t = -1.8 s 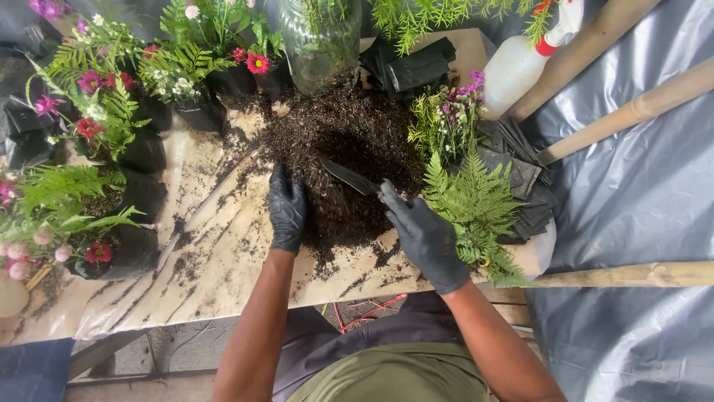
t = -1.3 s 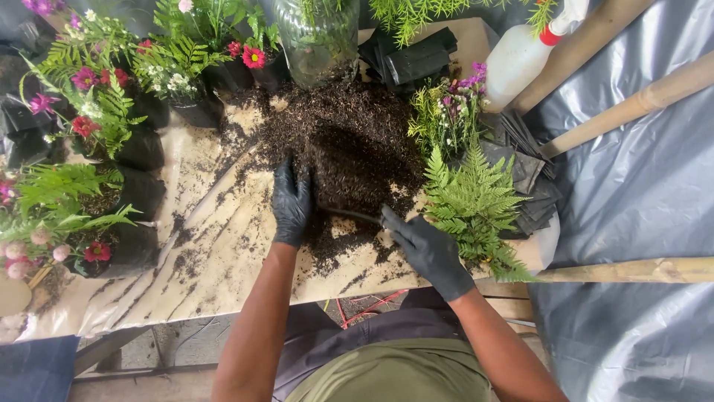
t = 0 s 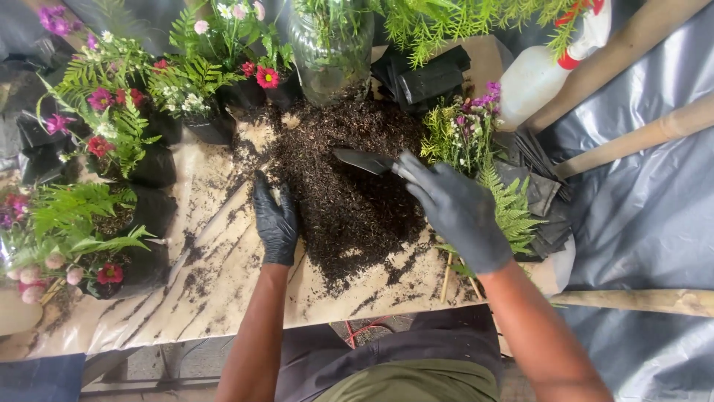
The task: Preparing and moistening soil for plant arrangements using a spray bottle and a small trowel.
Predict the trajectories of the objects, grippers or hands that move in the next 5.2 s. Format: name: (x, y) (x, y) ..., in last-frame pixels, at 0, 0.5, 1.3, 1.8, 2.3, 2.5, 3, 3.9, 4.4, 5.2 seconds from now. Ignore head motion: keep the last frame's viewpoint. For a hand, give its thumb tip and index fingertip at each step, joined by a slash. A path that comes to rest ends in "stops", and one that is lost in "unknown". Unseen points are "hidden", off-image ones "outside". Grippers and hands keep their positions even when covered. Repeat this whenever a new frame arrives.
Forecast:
small black trowel: (379, 165) (297, 145) (443, 215) (404, 189) (403, 185) (405, 180) (381, 195) (397, 248) (384, 277) (385, 244)
pile of dark potting soil: (348, 188) (342, 196) (361, 183) (360, 187) (362, 185) (363, 187) (357, 189) (369, 172) (362, 178) (367, 169)
left hand: (289, 187)/(263, 170) (287, 189)/(265, 173) (317, 163)/(309, 155) (337, 154)/(331, 154) (339, 147)/(337, 146) (343, 145)/(341, 142) (308, 183)/(308, 177) (325, 185)/(307, 170) (296, 183)/(292, 171) (371, 244)/(365, 213)
right hand: (410, 187)/(407, 159) (313, 144)/(322, 137) (454, 232)/(459, 219) (412, 199)/(415, 200) (410, 185)/(411, 182) (416, 186)/(417, 180) (409, 223)/(409, 198) (425, 269)/(418, 246) (413, 286)/(404, 264) (539, 300)/(567, 289)

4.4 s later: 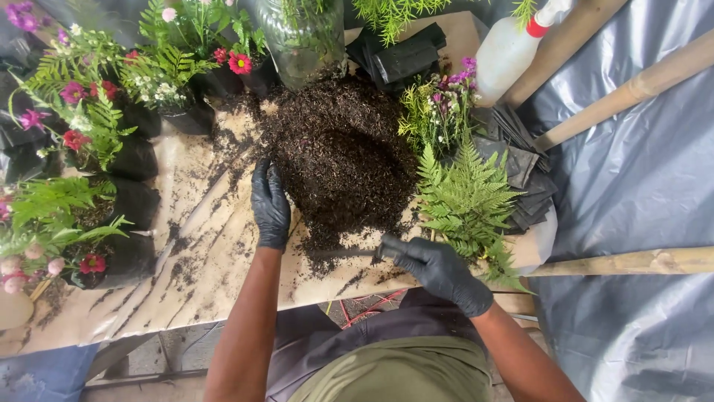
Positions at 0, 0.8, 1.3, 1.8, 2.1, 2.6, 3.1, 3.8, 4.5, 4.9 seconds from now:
small black trowel: (363, 252) (366, 222) (366, 222) (366, 222) (366, 222) (353, 221) (354, 224) (344, 249) (327, 210) (326, 188)
pile of dark potting soil: (340, 159) (345, 150) (345, 150) (345, 150) (345, 150) (339, 149) (338, 153) (338, 152) (336, 145) (334, 140)
small green fern frond: (501, 268) (501, 268) (468, 291) (489, 307) (502, 222) (462, 143) stops
left hand: (273, 165)/(269, 154) (352, 223)/(344, 192) (353, 222)/(344, 193) (351, 220)/(344, 193) (352, 224)/(343, 196) (294, 216)/(278, 195) (287, 191)/(285, 173) (261, 189)/(262, 174) stops
right hand: (391, 258)/(381, 238) (519, 269)/(545, 256) (472, 276)/(477, 275) (497, 285)/(493, 290) (509, 189)/(506, 207) (374, 242)/(371, 211) (374, 250)/(373, 225) (370, 261)/(366, 233) (342, 219)/(347, 204) (337, 198)/(345, 183)

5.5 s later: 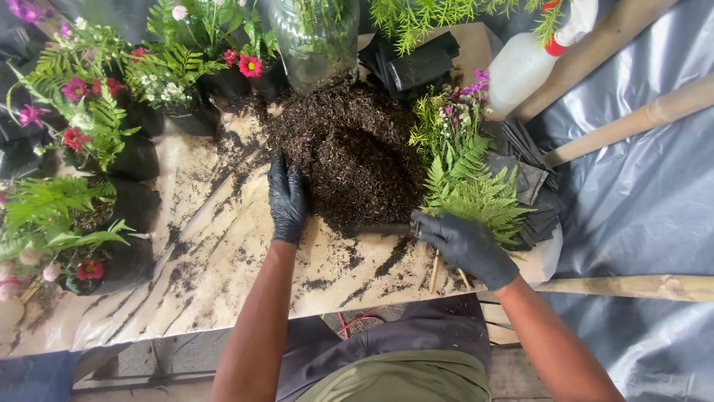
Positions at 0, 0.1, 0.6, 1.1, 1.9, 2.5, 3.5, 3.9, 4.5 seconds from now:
small black trowel: (396, 229) (398, 212) (386, 211) (405, 211) (402, 197) (336, 229) (184, 246) (179, 244) (189, 241)
left hand: (295, 166)/(283, 150) (298, 164)/(283, 147) (305, 166)/(289, 149) (309, 175)/(293, 154) (310, 176)/(294, 156) (317, 229)/(307, 221) (187, 269)/(186, 270) (171, 267)/(160, 257) (207, 277)/(198, 264)
right hand: (420, 239)/(412, 214) (420, 224)/(415, 199) (416, 220)/(408, 199) (436, 214)/(425, 194) (429, 223)/(428, 193) (358, 267)/(353, 233) (348, 268)/(338, 244) (349, 268)/(343, 245) (350, 268)/(343, 245)

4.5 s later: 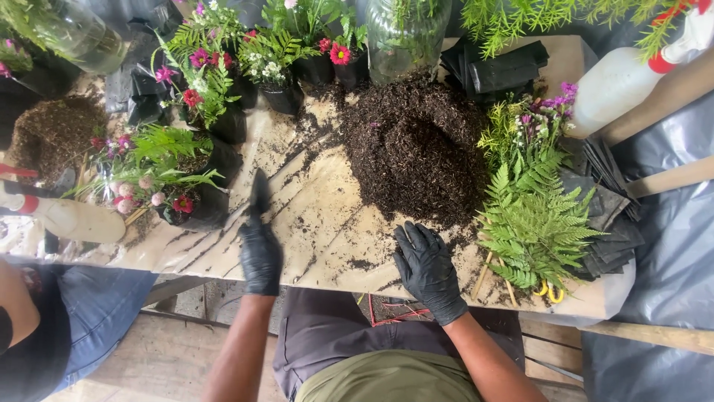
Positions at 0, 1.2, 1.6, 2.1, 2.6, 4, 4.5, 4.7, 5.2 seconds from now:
small black trowel: (259, 201) (311, 110) (333, 115) (318, 105) (326, 108) (328, 118) (351, 140) (358, 137) (384, 132)
left hand: (267, 236)/(262, 222) (308, 132)/(312, 129) (323, 131)/(325, 124) (315, 118)/(313, 121) (311, 126)/(315, 117) (316, 132)/(316, 128) (348, 152)/(360, 170) (355, 152)/(368, 165) (380, 158)/(380, 151)

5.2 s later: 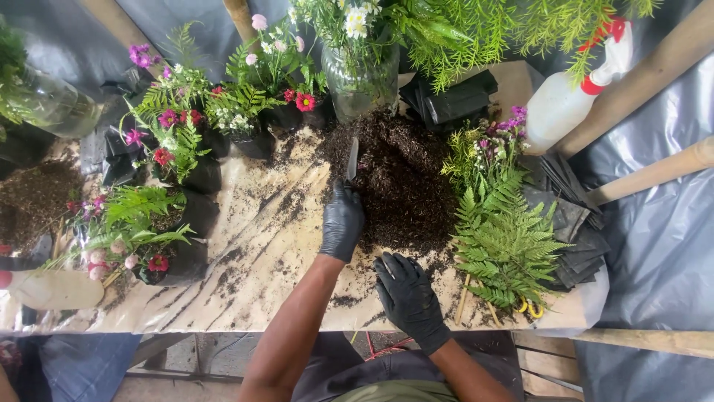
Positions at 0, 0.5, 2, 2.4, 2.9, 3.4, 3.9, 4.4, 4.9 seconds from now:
small black trowel: (351, 170) (381, 157) (445, 214) (431, 215) stops
pile of dark potting soil: (390, 181) (394, 189) (376, 184) stops
left hand: (350, 195)/(350, 188) (373, 191)/(365, 165) (317, 255)/(316, 240) (320, 258)/(319, 244) (317, 258)/(318, 245) stops
right hand: (378, 283)/(375, 260) (378, 286)/(376, 262) (457, 268)/(463, 241) (430, 264)/(440, 239) (427, 267)/(440, 240) stops

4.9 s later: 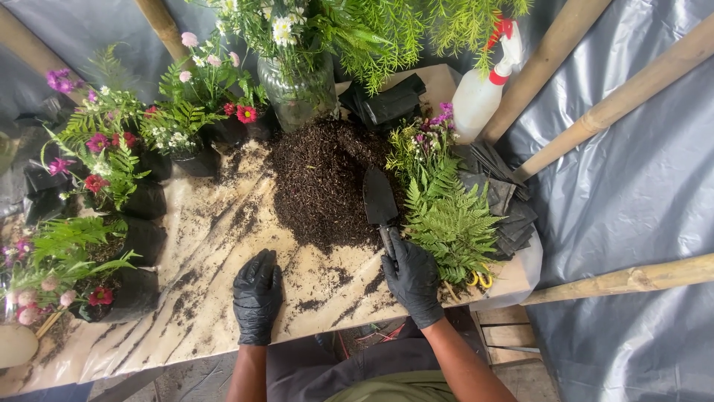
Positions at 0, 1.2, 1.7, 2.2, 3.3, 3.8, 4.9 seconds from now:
right hand: (383, 257)/(393, 229) (383, 258)/(393, 229) (383, 258)/(392, 229) (383, 258)/(392, 229) (383, 258)/(393, 229) (384, 257)/(392, 229) (418, 128)/(420, 123)

